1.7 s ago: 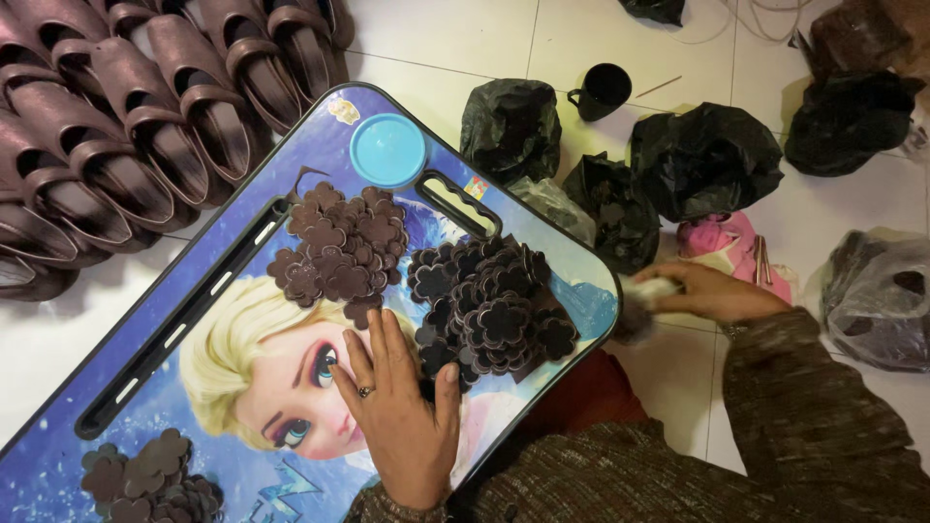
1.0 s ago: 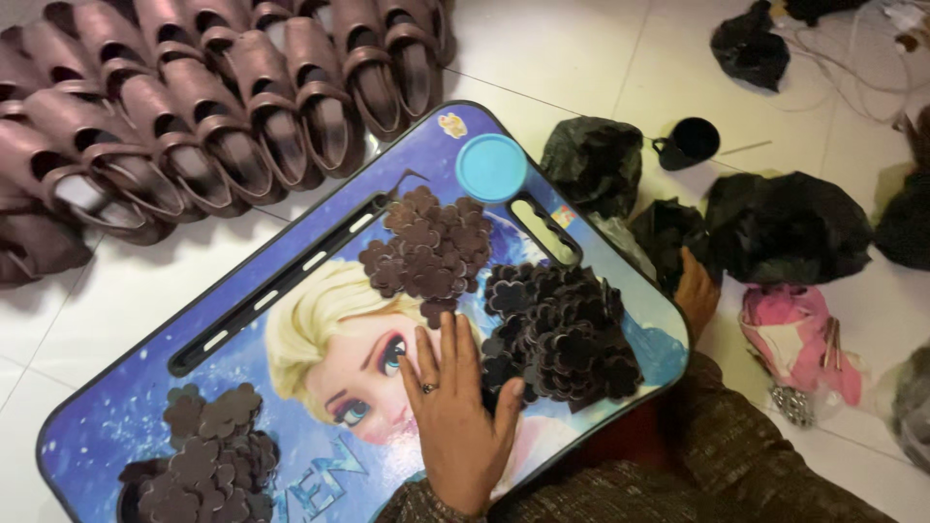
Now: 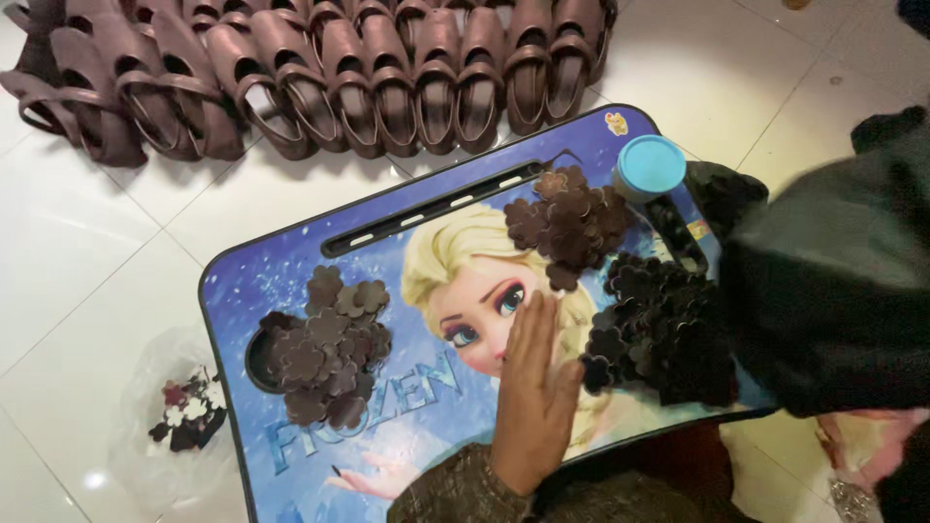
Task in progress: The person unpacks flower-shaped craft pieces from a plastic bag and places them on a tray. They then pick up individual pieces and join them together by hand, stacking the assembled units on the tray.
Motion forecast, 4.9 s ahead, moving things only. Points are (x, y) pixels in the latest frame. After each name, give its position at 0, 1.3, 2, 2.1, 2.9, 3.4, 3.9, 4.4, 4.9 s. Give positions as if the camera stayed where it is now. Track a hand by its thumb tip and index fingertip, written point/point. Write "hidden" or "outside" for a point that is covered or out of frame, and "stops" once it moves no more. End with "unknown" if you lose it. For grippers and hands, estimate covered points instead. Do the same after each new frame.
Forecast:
black plastic bag: (836, 283) (444, 380) (451, 372) (455, 374) (449, 375) (442, 363) (483, 380) stops
small jar with blue lid: (648, 169) (648, 169) (648, 169) (648, 169) (648, 169) (640, 154) (647, 134) stops
left hand: (573, 360)/(549, 302) (483, 477)/(396, 360) (490, 445)/(390, 351) (490, 447)/(393, 352) (480, 430)/(429, 381) (554, 432)/(537, 389) (557, 253)/(533, 176) (557, 270)/(536, 168) (534, 259)/(526, 182)
right hand: (796, 346)/(788, 301) (497, 415)/(435, 358) (499, 389)/(497, 356) (491, 393)/(487, 348) (662, 228)/(653, 147) (627, 193)/(617, 113) (626, 268)/(617, 167) (588, 256)/(587, 170) (581, 264)/(580, 181)

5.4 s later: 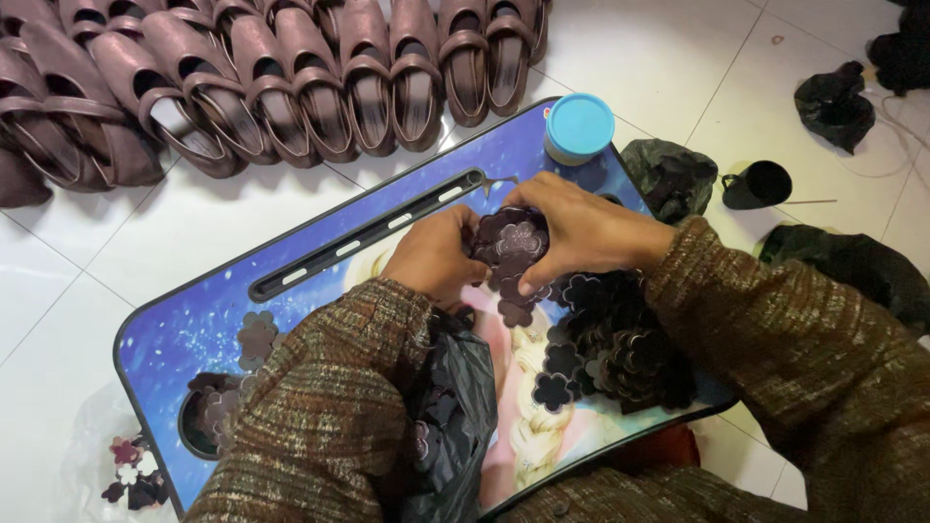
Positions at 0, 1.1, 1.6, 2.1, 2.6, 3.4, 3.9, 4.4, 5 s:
black plastic bag: (453, 414) (453, 414) (453, 414) (400, 407) (380, 420) (390, 417) stops
bunch of reddish-brown flower cutouts: (509, 247) (479, 292) (389, 476) (425, 448) (405, 442) (410, 403) stops
small clump of brown flower cutouts: hidden hidden (562, 240) (562, 240) (562, 240) (562, 240) (563, 237) (509, 240) (500, 241)
left hand: (484, 279)/(478, 240) (422, 336)/(417, 277) (362, 516)/(362, 471) (338, 459)/(321, 438) (326, 457)/(319, 453) (407, 471)/(379, 419) (483, 516)/(462, 480) outside/(280, 509) outside/(305, 490)
right hand: (527, 291)/(507, 207) (493, 348)/(452, 270) (424, 504)/(381, 465) (467, 471)/(427, 466) (479, 463)/(422, 439) (533, 252)/(514, 229) (571, 262)/(558, 222) (515, 267)/(486, 216) (506, 275)/(483, 242)

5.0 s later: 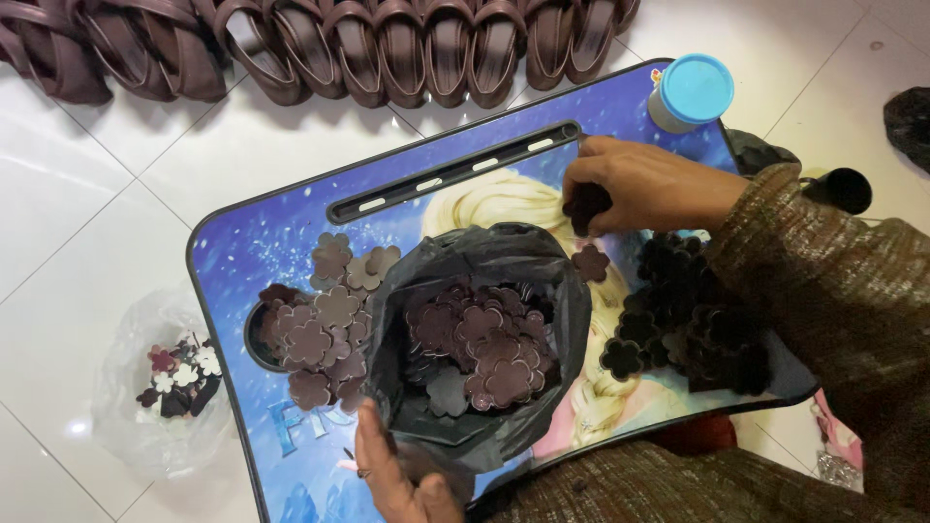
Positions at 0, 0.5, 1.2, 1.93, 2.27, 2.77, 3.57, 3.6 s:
black plastic bag: (477, 346) (478, 348) (479, 349) (478, 345) (638, 332) (794, 356) (858, 366) (849, 369)
small clump of brown flower cutouts: (587, 200) (597, 212) (639, 200) hidden hidden hidden hidden hidden
brown flower cutout: (583, 212) (592, 223) (626, 216) hidden hidden hidden hidden hidden
brown flower cutout: (590, 263) (590, 263) (611, 231) hidden hidden hidden hidden hidden
left hand: (430, 482)/(362, 416) (430, 488)/(362, 417) (472, 500)/(383, 418) (481, 447)/(383, 419) (443, 456)/(344, 431) (432, 431)/(348, 405) (415, 417)/(340, 394) (414, 419)/(340, 395)
right hand: (588, 236)/(568, 199) (594, 256)/(562, 214) (621, 256)/(613, 212) (511, 489)/(422, 417) (680, 292)/(645, 217) unknown

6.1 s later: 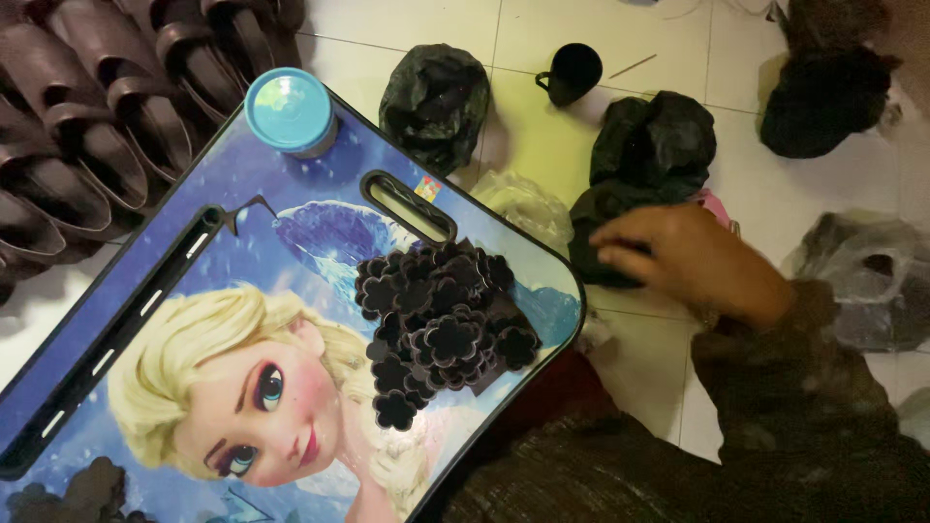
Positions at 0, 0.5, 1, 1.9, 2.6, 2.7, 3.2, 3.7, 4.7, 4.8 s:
clear plastic bag: (596, 334) (608, 316) (685, 315) (228, 475) outside outside outside outside outside outside
batch of dark brown flower cutouts: hidden (609, 328) (685, 335) (251, 422) (287, 479) (271, 478) (254, 485) (286, 457) (230, 505) (224, 511)
right hand: (611, 261)/(601, 242) (615, 306)/(614, 308) (754, 308)/(687, 253) (345, 511)/(326, 494) (328, 470)/(318, 465) (314, 457)/(309, 457) (281, 414)/(257, 410) (328, 442)/(265, 419) (270, 501)/(213, 457) (269, 469)/(210, 427)

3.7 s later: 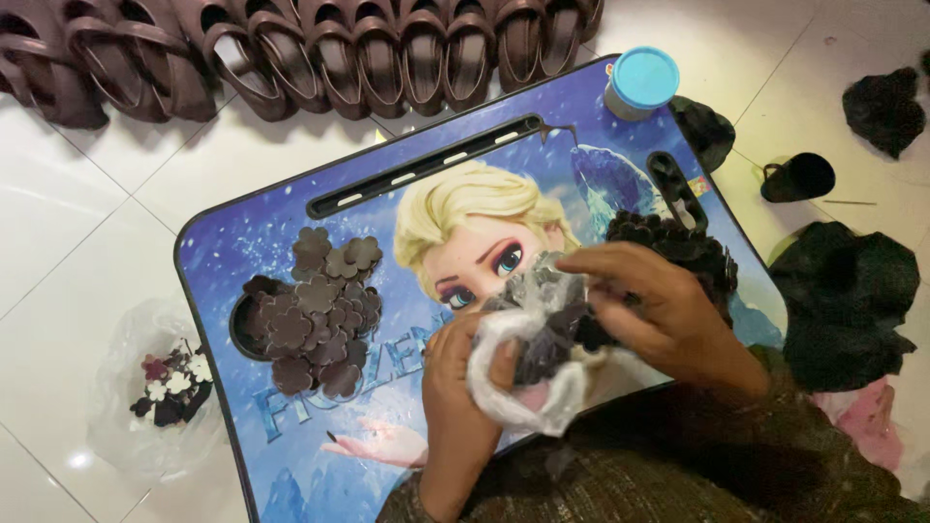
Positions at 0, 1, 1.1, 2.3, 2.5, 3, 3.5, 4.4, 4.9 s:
clear plastic bag: (530, 346) (507, 345) (500, 343) (495, 342) (502, 347) (541, 361) (513, 383) (482, 290) (493, 306)
batch of dark brown flower cutouts: (538, 317) (508, 318) (504, 318) (491, 278) (496, 279) (484, 300) (484, 302) (487, 283) (492, 283)
left hand: (519, 353)/(499, 327) (515, 333)/(472, 262) (490, 322)/(455, 254) (434, 377)/(445, 362) (477, 411)/(476, 378) (477, 410)/(471, 389) (396, 352)/(302, 305) (423, 362)/(404, 346) (422, 325)/(398, 284)
right hand: (592, 318)/(561, 276) (526, 336)/(512, 281) (544, 312)/(530, 258) (600, 416)/(590, 374) (566, 433)/(541, 367) (633, 297)/(615, 283) (564, 279)/(567, 223) (585, 294)/(584, 265) (614, 273)/(618, 249)

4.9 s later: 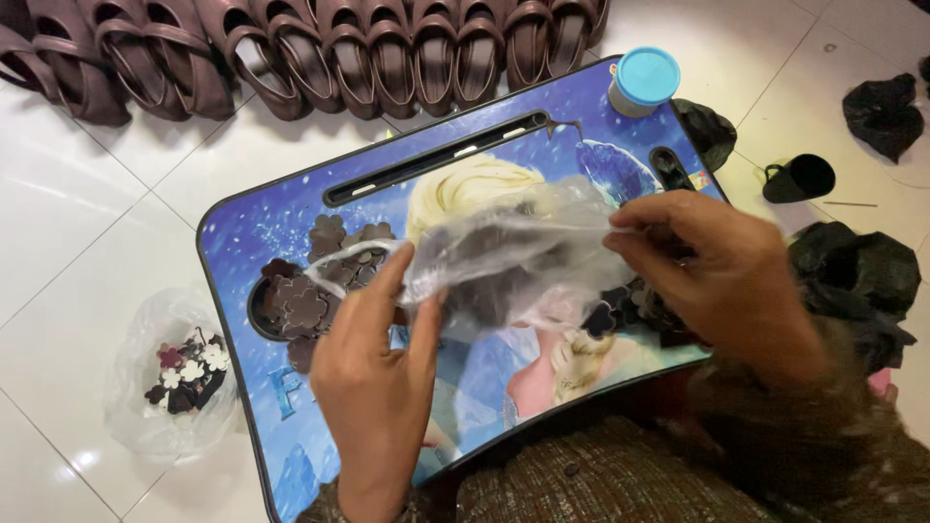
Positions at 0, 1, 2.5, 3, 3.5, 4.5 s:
clear plastic bag: (509, 261) (503, 153) (243, 447) stops
dark brown flower cutout: hidden hidden (527, 305) (492, 347) (469, 359) (490, 350)
left hand: (436, 299)/(414, 259) (493, 240)/(277, 151) (212, 443)/(165, 435) (431, 393)/(389, 353) (458, 368)/(458, 369) (488, 362)/(480, 350)
right hand: (619, 253)/(623, 230) (704, 99)/(681, 103) (549, 307)/(532, 285) (516, 338)/(497, 328) (503, 370)/(490, 346) (506, 355)/(505, 330)

